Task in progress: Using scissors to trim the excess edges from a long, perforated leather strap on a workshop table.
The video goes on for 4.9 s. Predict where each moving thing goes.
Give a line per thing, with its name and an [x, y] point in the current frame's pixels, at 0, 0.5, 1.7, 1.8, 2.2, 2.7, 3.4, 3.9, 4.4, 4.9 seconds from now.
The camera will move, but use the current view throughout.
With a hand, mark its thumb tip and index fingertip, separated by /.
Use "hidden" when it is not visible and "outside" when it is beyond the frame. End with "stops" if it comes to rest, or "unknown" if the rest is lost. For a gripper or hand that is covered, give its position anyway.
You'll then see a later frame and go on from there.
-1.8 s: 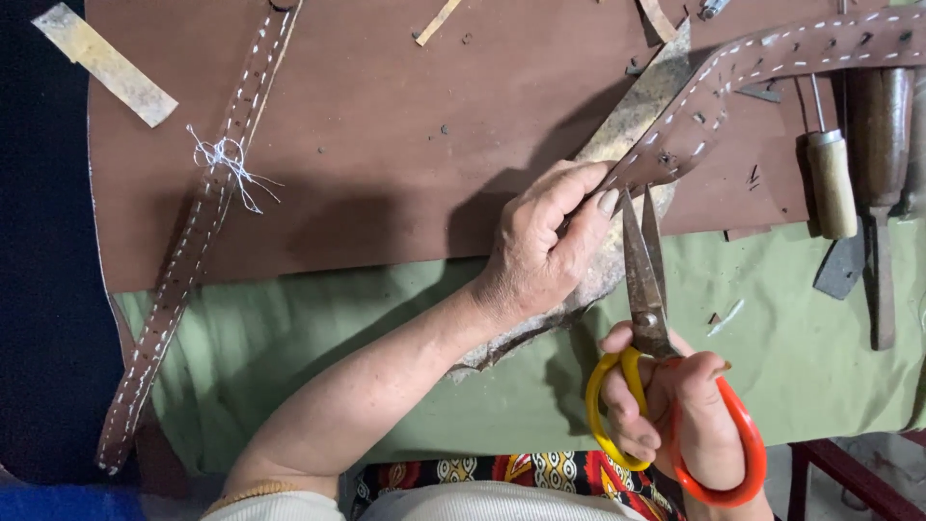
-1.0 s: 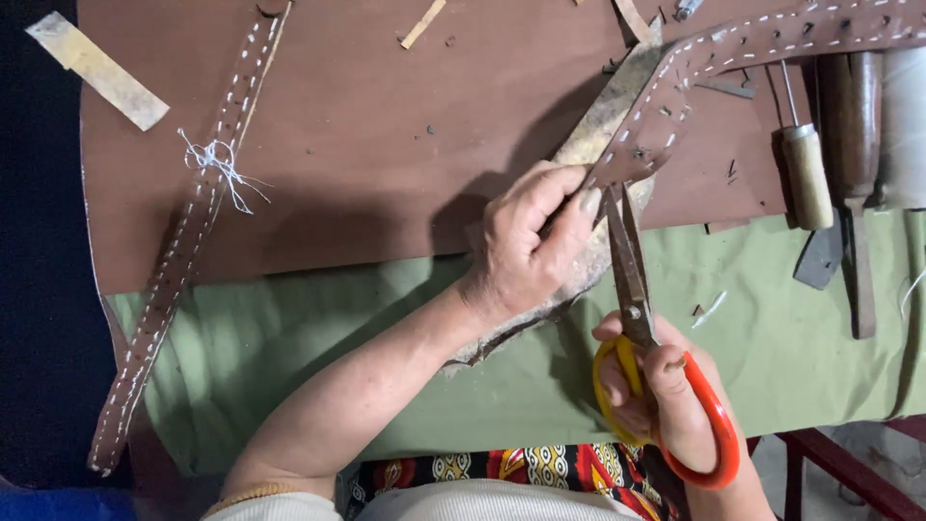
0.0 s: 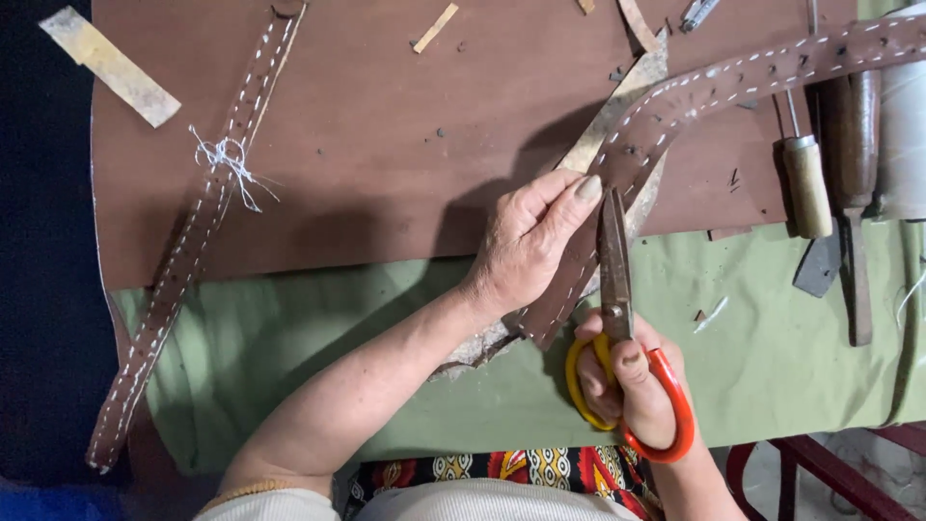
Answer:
wide perforated brown leather strap with white stitching: [674, 104] [668, 95] [676, 98] [675, 97] [666, 83] [664, 132] [658, 146] [642, 139] [637, 137] [653, 133]
left hand: [590, 187]/[572, 230] [584, 189]/[581, 208] [620, 257]/[668, 277] [619, 255]/[661, 281] [628, 266]/[668, 274] [561, 175]/[591, 199] [557, 177]/[561, 215] [564, 185]/[560, 246] [595, 236]/[651, 244] [602, 233]/[641, 246]
right hand: [626, 348]/[579, 335] [637, 361]/[598, 337] [649, 334]/[598, 337] [647, 335]/[600, 326] [613, 336]/[596, 349] [620, 342]/[572, 341] [650, 343]/[581, 340] [623, 344]/[585, 349] [632, 347]/[585, 362] [615, 349]/[583, 358]

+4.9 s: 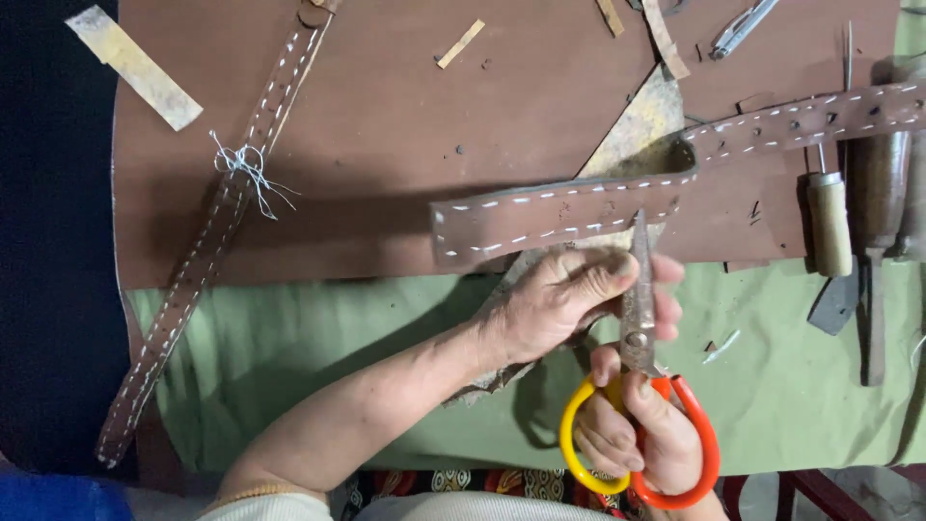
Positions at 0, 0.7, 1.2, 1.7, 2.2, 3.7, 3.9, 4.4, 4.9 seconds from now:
scissors with red and yellow handles: [638, 352] [631, 383] [623, 373] [629, 383] [644, 392] [615, 374] [634, 378] [687, 368] [692, 324]
wide perforated brown leather strap with white stitching: [686, 165] [675, 193] [679, 187] [691, 191] [708, 231] [677, 202] [689, 218] [682, 218] [708, 199]
left hand: [628, 265]/[665, 277] [577, 215]/[604, 242] [577, 227]/[599, 272] [596, 252]/[600, 264] [603, 252]/[592, 290] [599, 245]/[585, 278] [581, 221]/[593, 255] [582, 232]/[600, 256] [600, 251]/[620, 264]
right hand: [633, 381]/[599, 387] [688, 407]/[584, 406] [679, 397]/[582, 403] [677, 416]/[587, 402] [669, 426]/[601, 413] [607, 396]/[582, 395] [653, 409]/[605, 416] [633, 409]/[697, 341] [645, 347]/[702, 304]

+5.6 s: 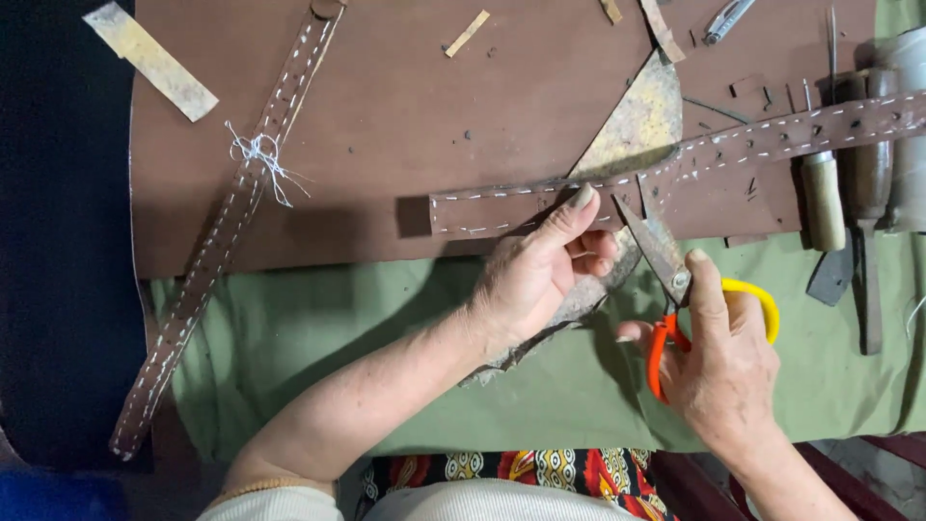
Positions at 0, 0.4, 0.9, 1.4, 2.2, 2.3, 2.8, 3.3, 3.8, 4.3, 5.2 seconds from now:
scissors with red and yellow handles: [680, 287] [685, 283] [671, 263] [725, 311] [659, 347] [665, 349] [675, 338] [638, 333] [652, 350] [638, 339] [623, 337]
wide perforated brown leather strap with white stitching: [680, 162] [673, 157] [672, 125] [681, 143] [683, 159] [682, 163] [699, 191] [687, 166] [676, 173] [686, 177] [698, 201]
left hand: [592, 193]/[594, 217] [586, 193]/[589, 228] [579, 205]/[604, 228] [590, 209]/[613, 230] [590, 207]/[606, 210] [595, 209]/[611, 204] [599, 204]/[584, 233] [586, 209]/[602, 222] [578, 232]/[594, 207] [590, 205]/[592, 235] [582, 202]/[591, 236]
right hand: [626, 326]/[702, 253] [645, 318]/[709, 251] [651, 279]/[683, 227] [712, 338]/[667, 295] [705, 371]/[613, 355] [674, 367]/[624, 362] [708, 366]/[636, 359] [676, 366]/[597, 337] [635, 378]/[626, 343] [675, 369]/[593, 348] [607, 362]/[589, 352]

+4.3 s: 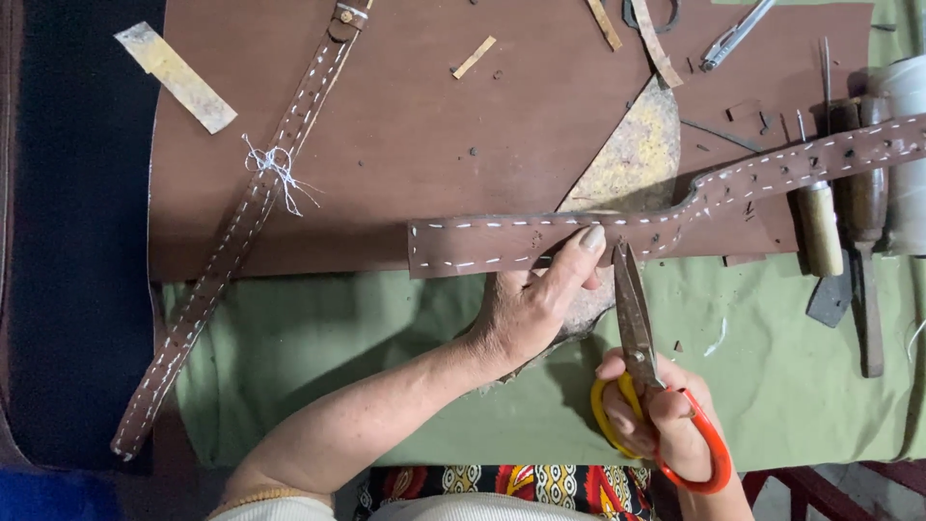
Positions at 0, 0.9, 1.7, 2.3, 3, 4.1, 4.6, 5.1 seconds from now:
scissors with red and yellow handles: [642, 368] [628, 365] [617, 372] [646, 372] [635, 370] [628, 392] [625, 389] [624, 384]
wide perforated brown leather strap with white stitching: [689, 211] [701, 234] [689, 219] [705, 207] [691, 207] [667, 216] [666, 211] [667, 195]
left hand: [596, 236]/[597, 265] [588, 232]/[596, 265] [585, 250]/[597, 247] [617, 278]/[666, 280] [623, 291]/[655, 303] [574, 279]/[575, 261] [577, 272]/[577, 243] [580, 269]/[581, 246]
right hand: [679, 400]/[597, 375] [612, 390]/[594, 379] [604, 397]/[582, 375] [651, 403]/[606, 397] [630, 392]/[601, 392] [694, 415]/[587, 398] [690, 407]/[582, 399] [686, 389]/[581, 404]

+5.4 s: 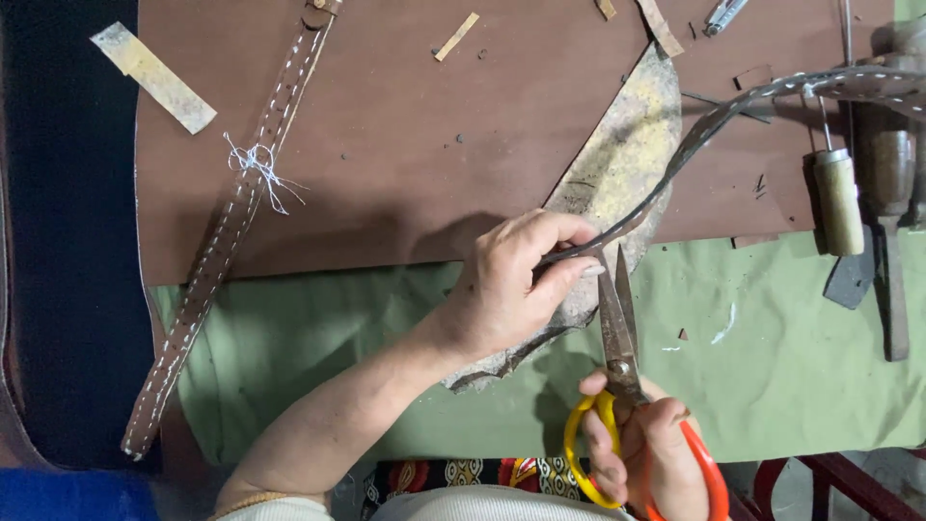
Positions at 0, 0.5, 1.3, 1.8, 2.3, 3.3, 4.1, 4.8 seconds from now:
scissors with red and yellow handles: [622, 378] [623, 386] [635, 399] [629, 397] [613, 344] [615, 352] [609, 362] [620, 371]
wide perforated brown leather strap with white stitching: [683, 156] [677, 161] [669, 217] [658, 236] [668, 178] [669, 185] [670, 195] [687, 209]
left hand: [591, 261]/[586, 237] [598, 272]/[603, 249] [567, 303]/[549, 305] [557, 310]/[550, 307] [528, 243]/[561, 229] [591, 268]/[642, 272] [561, 219]/[576, 245] [545, 215]/[555, 248]
right hand: [676, 398]/[584, 386] [654, 412]/[580, 386] [658, 429]/[605, 424] [653, 418]/[601, 421] [656, 362]/[578, 372] [652, 366]/[585, 384] [626, 384]/[571, 388] [676, 400]/[583, 393]

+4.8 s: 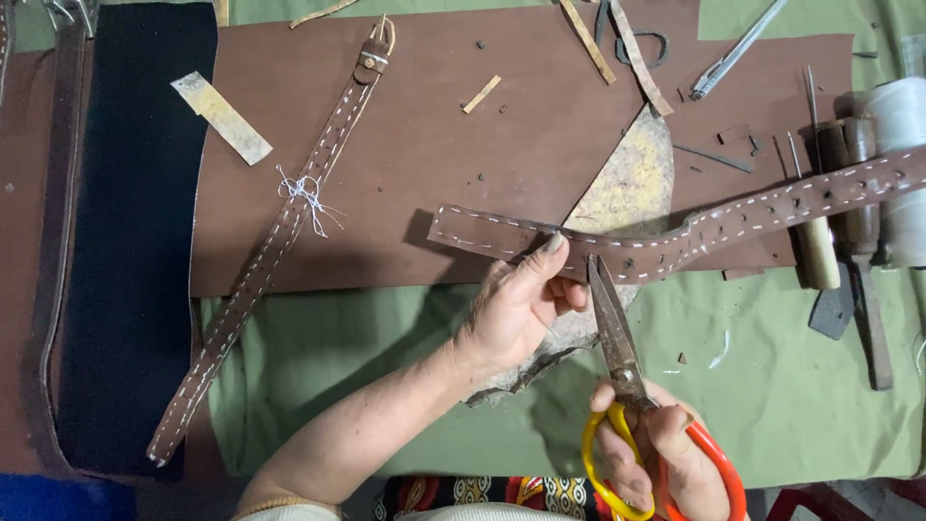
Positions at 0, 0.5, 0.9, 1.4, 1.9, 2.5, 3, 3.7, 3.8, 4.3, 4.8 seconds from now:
scissors with red and yellow handles: [628, 386] [639, 402] [633, 411] [635, 394] [621, 399] [636, 392] [630, 395] [621, 390] [625, 392] [641, 391] [626, 385]
wide perforated brown leather strap with white stitching: [683, 243] [695, 272] [699, 276] [674, 254] [687, 260] [682, 262] [679, 234] [673, 221] [676, 225] [683, 229] [664, 229]
left hand: [559, 245]/[568, 275] [581, 267]/[594, 293] [573, 267]/[594, 285] [609, 311]/[657, 320] [606, 315]/[626, 336] [582, 258]/[605, 288] [585, 265]/[600, 294] [580, 268]/[607, 302] [584, 273]/[610, 295] [598, 282]/[620, 302] [608, 308]/[647, 315]
right hand: [679, 410]/[594, 408] [668, 433]/[602, 432] [649, 447]/[600, 438] [652, 420]/[605, 424] [624, 429]/[593, 436] [684, 418]/[596, 410] [665, 423]/[593, 411] [654, 416]/[585, 407] [648, 423]/[586, 406] [666, 420]/[607, 418] [641, 408]/[597, 418]

